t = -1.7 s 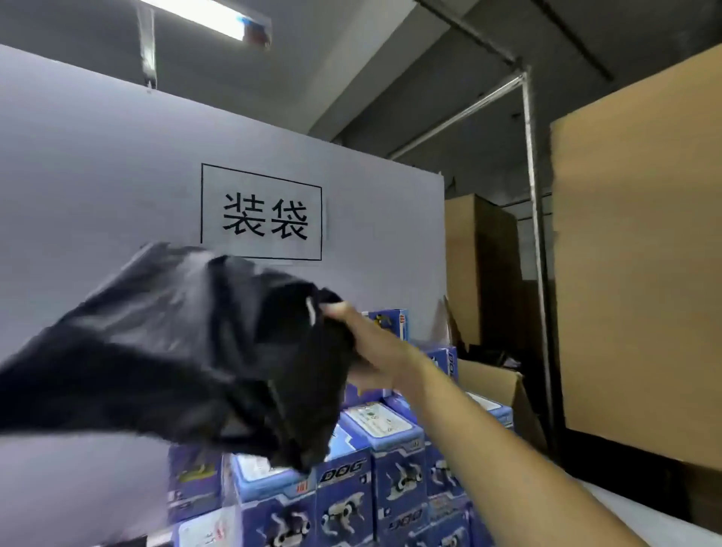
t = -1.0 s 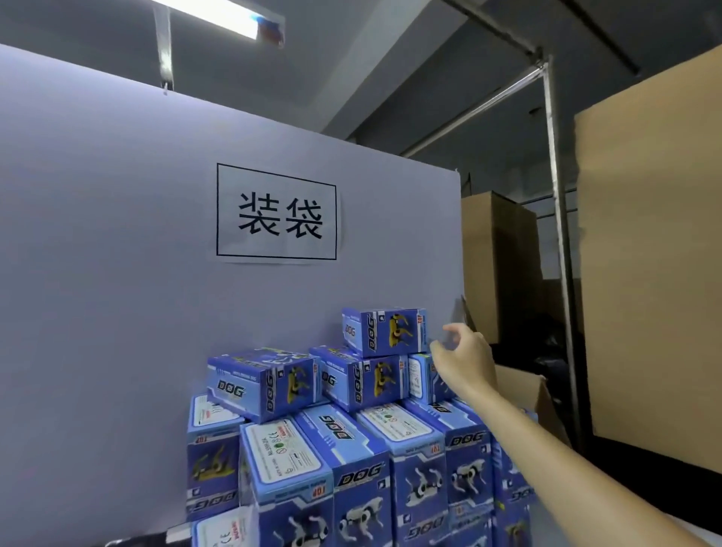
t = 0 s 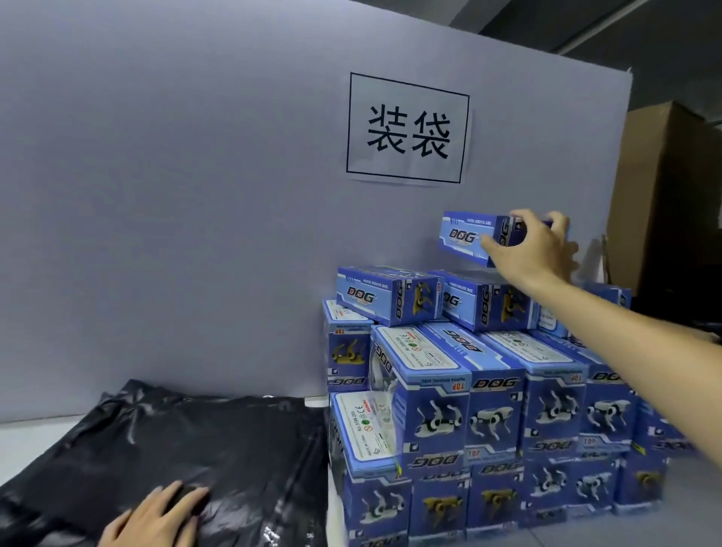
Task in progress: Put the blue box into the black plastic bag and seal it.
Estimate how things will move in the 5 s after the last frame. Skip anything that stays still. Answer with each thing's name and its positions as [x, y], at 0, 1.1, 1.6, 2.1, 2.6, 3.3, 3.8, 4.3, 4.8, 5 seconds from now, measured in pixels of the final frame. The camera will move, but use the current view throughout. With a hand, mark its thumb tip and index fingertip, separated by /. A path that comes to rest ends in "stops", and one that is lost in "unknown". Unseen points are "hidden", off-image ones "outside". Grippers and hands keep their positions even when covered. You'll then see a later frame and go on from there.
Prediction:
blue toy dog box: hidden [200, 459] [230, 447] [250, 424] [240, 438] outside [222, 501] [214, 508] [239, 493] [252, 493]
black plastic bag: [180, 462] [180, 462] [180, 462] [128, 500] [117, 485] [154, 449] [123, 453] [121, 447] [126, 456] [155, 444]

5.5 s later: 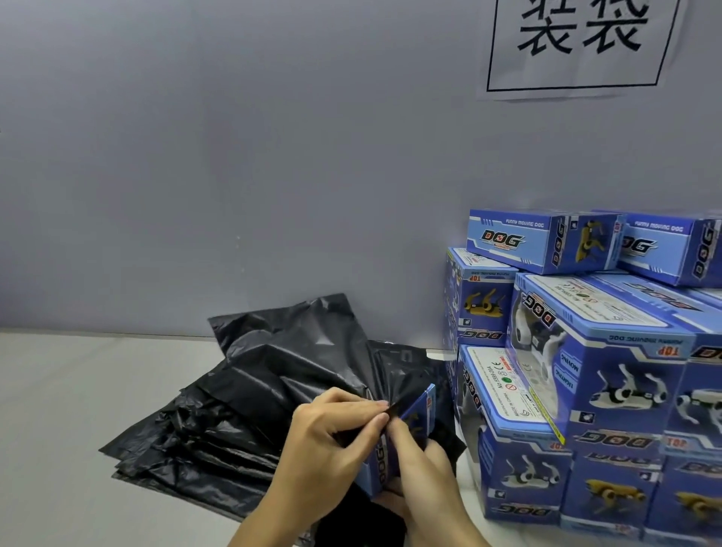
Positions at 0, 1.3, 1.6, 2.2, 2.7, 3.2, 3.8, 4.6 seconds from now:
black plastic bag: [310, 361] [347, 369] [314, 375] [329, 406] [328, 416] [323, 413] [320, 394] [323, 387]
left hand: [385, 415]/[397, 401] [326, 374]/[315, 368] [289, 365]/[280, 364] [324, 408]/[332, 402] [291, 425]/[315, 431] [215, 454]/[263, 464] [257, 405]/[259, 407] [255, 376]/[262, 377]

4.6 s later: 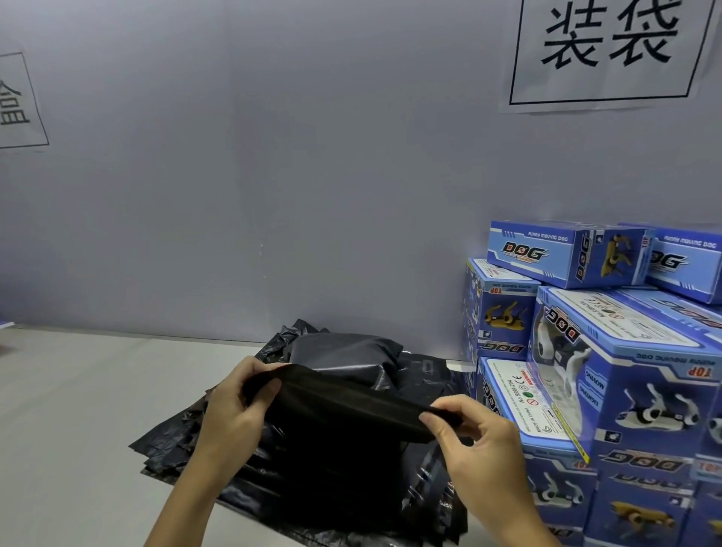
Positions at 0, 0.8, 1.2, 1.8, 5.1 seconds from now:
left hand: [277, 381]/[285, 382] [284, 394]/[278, 417] [285, 398]/[276, 393] [305, 390]/[311, 419] unknown
right hand: [420, 421]/[423, 420] [399, 411]/[396, 423] [385, 426]/[391, 410] [367, 423]/[382, 395] unknown

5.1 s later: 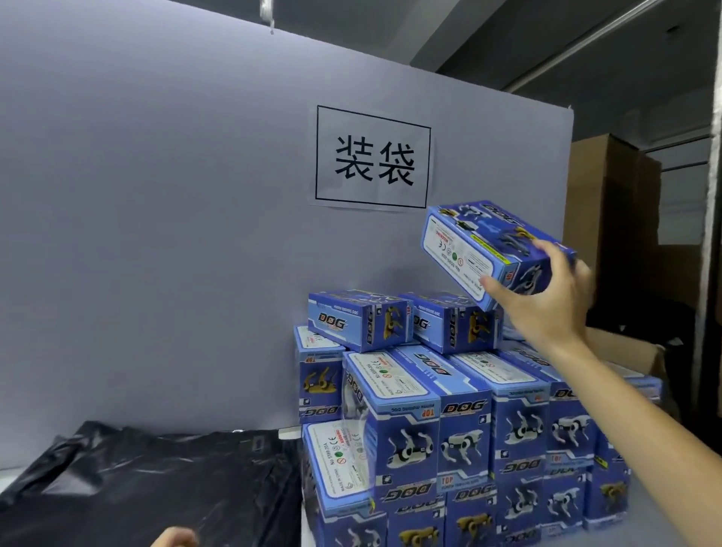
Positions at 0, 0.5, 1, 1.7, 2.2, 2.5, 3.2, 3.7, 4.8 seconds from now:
blue toy dog box: hidden [225, 362] [153, 488] [209, 499] [229, 480] [229, 482] outside outside outside
black plastic bag: [158, 491] [158, 491] [158, 491] [158, 491] outside outside [24, 543] [101, 515] [61, 525]

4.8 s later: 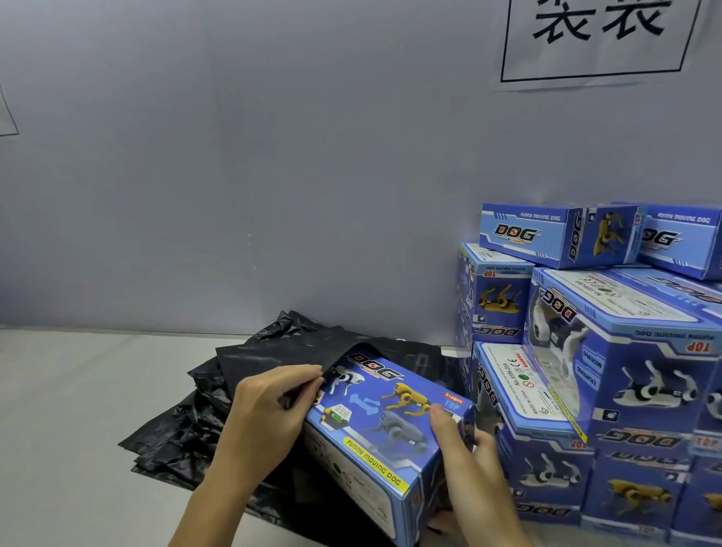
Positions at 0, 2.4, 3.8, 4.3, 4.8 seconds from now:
black plastic bag: [299, 367] [361, 395] [345, 430] [342, 388] [327, 388]
left hand: [316, 383]/[321, 373] [347, 396]/[358, 413] [261, 478]/[314, 446] [281, 405]/[282, 396] [254, 377]/[252, 372]
right hand: [429, 406]/[438, 434] [387, 407]/[380, 398] [451, 477]/[396, 444] [420, 424]/[415, 422] [426, 414]/[410, 415]

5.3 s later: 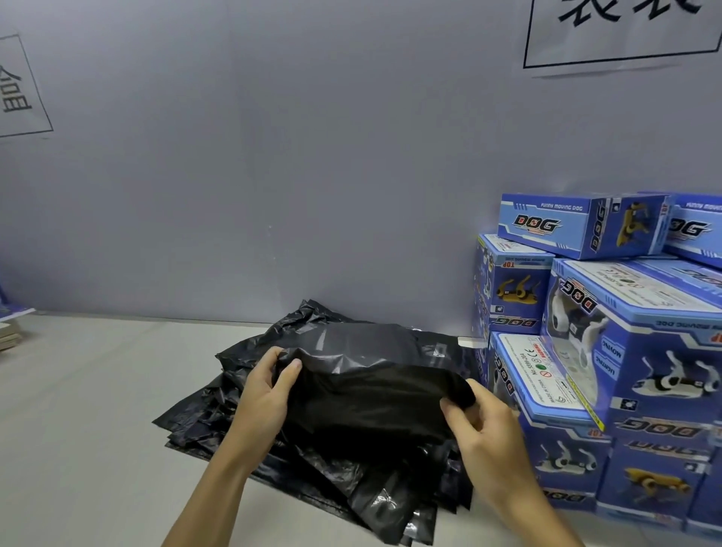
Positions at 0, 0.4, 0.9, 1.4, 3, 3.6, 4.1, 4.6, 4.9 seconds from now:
black plastic bag: [367, 383] [365, 382] [368, 382] [364, 377] [382, 338] hidden hidden hidden hidden
left hand: [301, 356]/[308, 359] [284, 360]/[291, 377] [300, 366]/[298, 344] [383, 399]/[388, 391] [351, 365]/[359, 364] unknown
right hand: [441, 398]/[433, 406] [439, 398]/[421, 402] [437, 402]/[440, 433] [446, 389]/[443, 410] [405, 387]/[426, 347] unknown

